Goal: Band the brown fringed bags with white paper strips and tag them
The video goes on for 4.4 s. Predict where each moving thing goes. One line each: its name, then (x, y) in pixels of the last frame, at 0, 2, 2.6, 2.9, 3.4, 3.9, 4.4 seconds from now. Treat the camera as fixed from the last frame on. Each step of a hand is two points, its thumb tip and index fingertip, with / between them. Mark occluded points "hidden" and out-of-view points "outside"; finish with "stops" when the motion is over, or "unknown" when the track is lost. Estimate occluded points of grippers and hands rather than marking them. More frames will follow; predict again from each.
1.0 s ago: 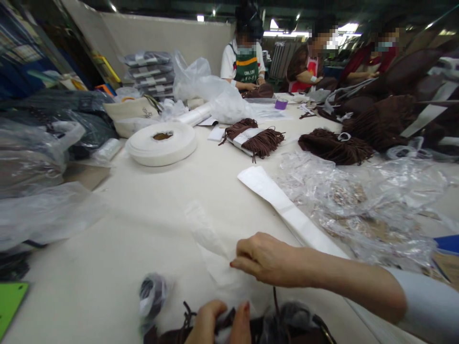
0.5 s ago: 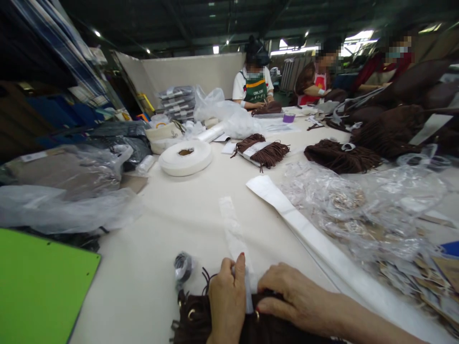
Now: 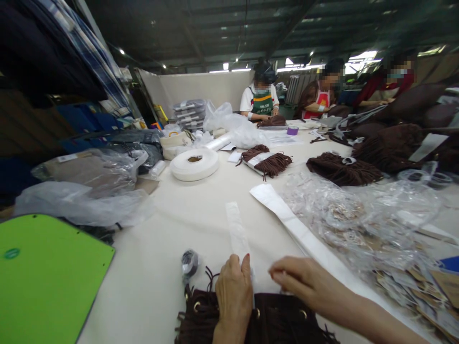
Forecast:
brown fringed bag: (257, 320) outside outside outside outside outside outside
white paper strip: (239, 241) outside outside outside outside outside outside
left hand: (241, 258)/(242, 267) outside outside outside outside outside outside
right hand: (273, 279)/(271, 288) outside outside outside unknown

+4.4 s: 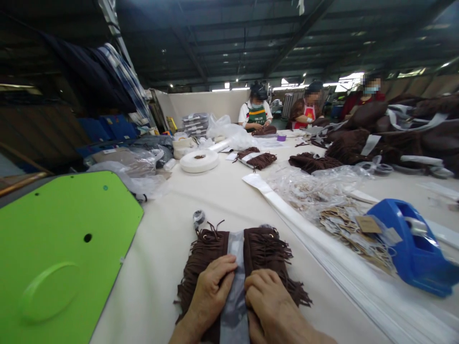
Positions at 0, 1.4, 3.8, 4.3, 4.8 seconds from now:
brown fringed bag: (238, 282) (230, 267) (231, 252) stops
white paper strip: (236, 282) (233, 261) (231, 254) (231, 258) (228, 255)
left hand: (231, 273)/(239, 268) (243, 327)/(243, 267) (232, 293)/(242, 274) (228, 307)/(241, 292) (230, 307)/(238, 295)
right hand: (252, 313)/(247, 307) (270, 309)/(250, 271) unknown

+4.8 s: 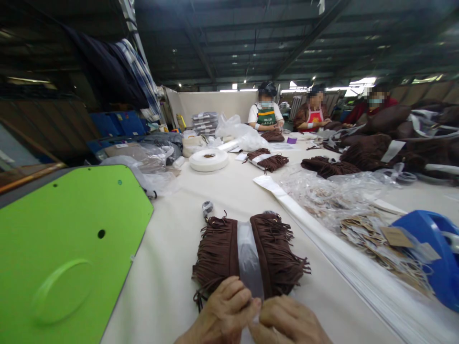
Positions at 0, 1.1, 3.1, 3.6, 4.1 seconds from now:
white paper strip: (249, 261) (247, 255) hidden (246, 244) (246, 244)
left hand: (253, 321)/(259, 306) (249, 287)/(253, 264) unknown
right hand: (261, 325)/(255, 331) (246, 244)/(244, 247) outside unknown

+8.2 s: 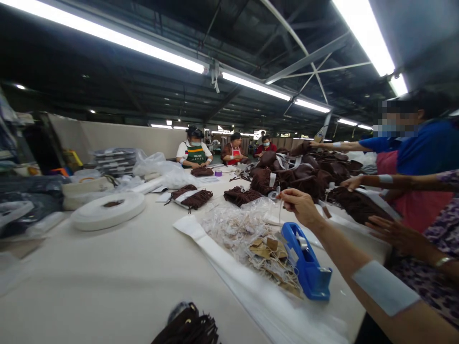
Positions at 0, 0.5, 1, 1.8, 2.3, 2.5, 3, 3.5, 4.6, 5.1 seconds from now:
paper hang tag with white string: (273, 245) outside outside outside outside outside outside outside outside outside
right hand: (278, 196)/(280, 199) (158, 313)/(162, 318) outside outside outside outside outside outside outside outside

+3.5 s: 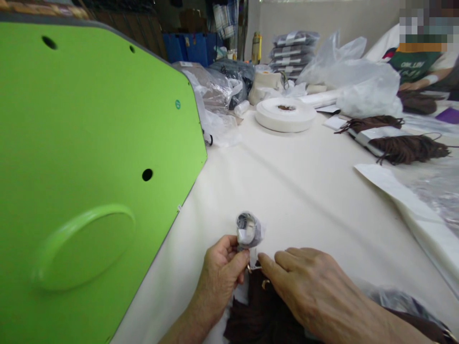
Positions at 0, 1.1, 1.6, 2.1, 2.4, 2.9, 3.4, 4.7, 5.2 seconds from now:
brown fringed bag: (316, 327) (273, 315) (271, 315) (268, 320) (269, 321) (277, 326) (277, 323) (265, 303) (309, 317)
paper hang tag with white string: (242, 290) (248, 266) (240, 272) (242, 269) (237, 267) (240, 272) (240, 272) hidden hidden
left hand: (252, 249)/(250, 244) (238, 269)/(246, 279) (233, 275)/(239, 270) (224, 271)/(237, 279) (224, 277)/(238, 279) (222, 274)/(237, 277) (221, 273)/(236, 277) (209, 274)/(224, 278) unknown
right hand: (272, 275)/(268, 283) (264, 271)/(258, 281) (263, 272)/(257, 281) (258, 269)/(255, 280) (258, 274)/(242, 276) (253, 273)/(245, 279) (251, 268)/(242, 275) (247, 276)/(245, 281) unknown

